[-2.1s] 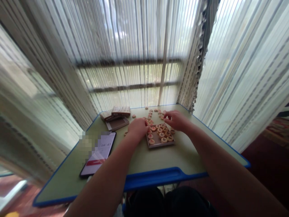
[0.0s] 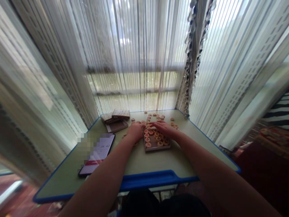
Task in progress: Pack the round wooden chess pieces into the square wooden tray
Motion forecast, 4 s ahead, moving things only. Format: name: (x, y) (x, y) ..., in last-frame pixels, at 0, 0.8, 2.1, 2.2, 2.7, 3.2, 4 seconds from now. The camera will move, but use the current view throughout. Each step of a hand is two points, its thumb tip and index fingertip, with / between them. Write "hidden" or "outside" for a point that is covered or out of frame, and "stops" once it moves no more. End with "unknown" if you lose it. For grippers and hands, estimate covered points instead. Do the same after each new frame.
right hand: (154, 124)/(150, 124) (160, 120)/(158, 122) (166, 126)/(162, 126) (165, 125)/(162, 125) (162, 126)/(163, 124) stops

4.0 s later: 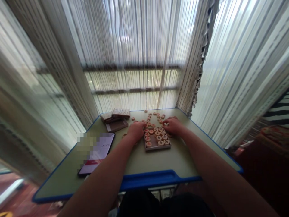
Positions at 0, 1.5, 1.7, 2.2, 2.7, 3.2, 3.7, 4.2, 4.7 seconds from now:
round wooden chess piece: (165, 124) (166, 124) (162, 121) (152, 130) stops
right hand: (164, 126)/(163, 124) (164, 125)/(164, 124) (161, 124)/(161, 123) (152, 133)/(152, 130) (151, 134)/(150, 131) (150, 132)/(151, 130) stops

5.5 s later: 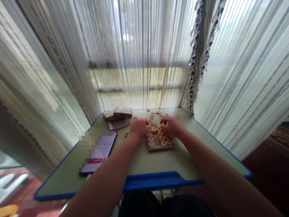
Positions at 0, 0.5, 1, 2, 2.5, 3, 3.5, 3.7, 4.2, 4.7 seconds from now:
round wooden chess piece: hidden hidden hidden hidden hidden (141, 123) (147, 120) (153, 120) stops
left hand: (146, 125)/(148, 124) (146, 125)/(148, 124) (145, 125)/(148, 124) (141, 125)/(144, 120) (143, 126)/(146, 123) (141, 125)/(142, 124) (150, 120)/(147, 119) (154, 120)/(151, 119) (155, 120)/(152, 119) (156, 120)/(153, 121)
right hand: (162, 124)/(161, 124) (161, 128)/(158, 128) (161, 127)/(159, 127) (166, 121)/(164, 120) (166, 121)/(165, 121) (167, 120)/(166, 120) (160, 123)/(158, 121) (156, 125)/(155, 121) stops

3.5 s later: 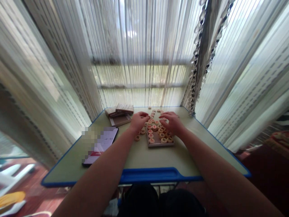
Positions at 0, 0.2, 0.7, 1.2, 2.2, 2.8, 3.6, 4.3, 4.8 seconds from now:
round wooden chess piece: (149, 117) (154, 117) (156, 117) (156, 118) (156, 132) stops
left hand: (151, 117)/(149, 116) (155, 117)/(152, 116) (156, 117)/(154, 116) (157, 118)/(154, 118) (150, 113)/(150, 115) stops
right hand: (161, 120)/(159, 118) (156, 122)/(156, 118) (157, 121)/(157, 117) (157, 121)/(157, 119) (155, 135)/(157, 134) (156, 135)/(157, 134) (156, 135)/(157, 135) (156, 133)/(156, 133) (155, 132)/(156, 132)

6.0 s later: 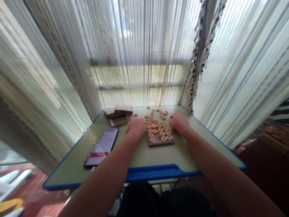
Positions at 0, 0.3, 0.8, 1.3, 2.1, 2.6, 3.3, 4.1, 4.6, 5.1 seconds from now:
left hand: (144, 123)/(143, 122) (143, 125)/(140, 123) (144, 124)/(142, 123) (148, 118)/(147, 119) (147, 119)/(148, 120) (141, 121)/(145, 118) (145, 124)/(149, 122) (144, 123)/(150, 118) (141, 122)/(145, 116) (144, 123)/(148, 120)
right hand: (171, 119)/(171, 119) (174, 120)/(175, 118) (172, 121)/(173, 120) (167, 117)/(165, 116) (168, 119)/(165, 117) (165, 117)/(164, 113) (167, 117)/(165, 118) (164, 120)/(164, 119) (167, 117)/(165, 116) (164, 120)/(163, 120)

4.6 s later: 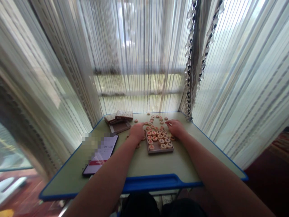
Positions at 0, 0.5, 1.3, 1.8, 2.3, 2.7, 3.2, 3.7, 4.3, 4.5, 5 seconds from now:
round wooden chess piece: hidden (164, 127) (166, 126) (154, 133) stops
left hand: (140, 128)/(145, 122) (144, 129)/(148, 126) (144, 130)/(147, 129) (145, 130)/(148, 128) stops
right hand: (167, 123)/(165, 122) (164, 126)/(163, 126) (165, 127)/(165, 126) (154, 136)/(154, 133) (155, 139)/(155, 138) (155, 138)/(155, 137) (155, 138)/(155, 136) (155, 137)/(155, 136) (153, 135)/(152, 135) stops

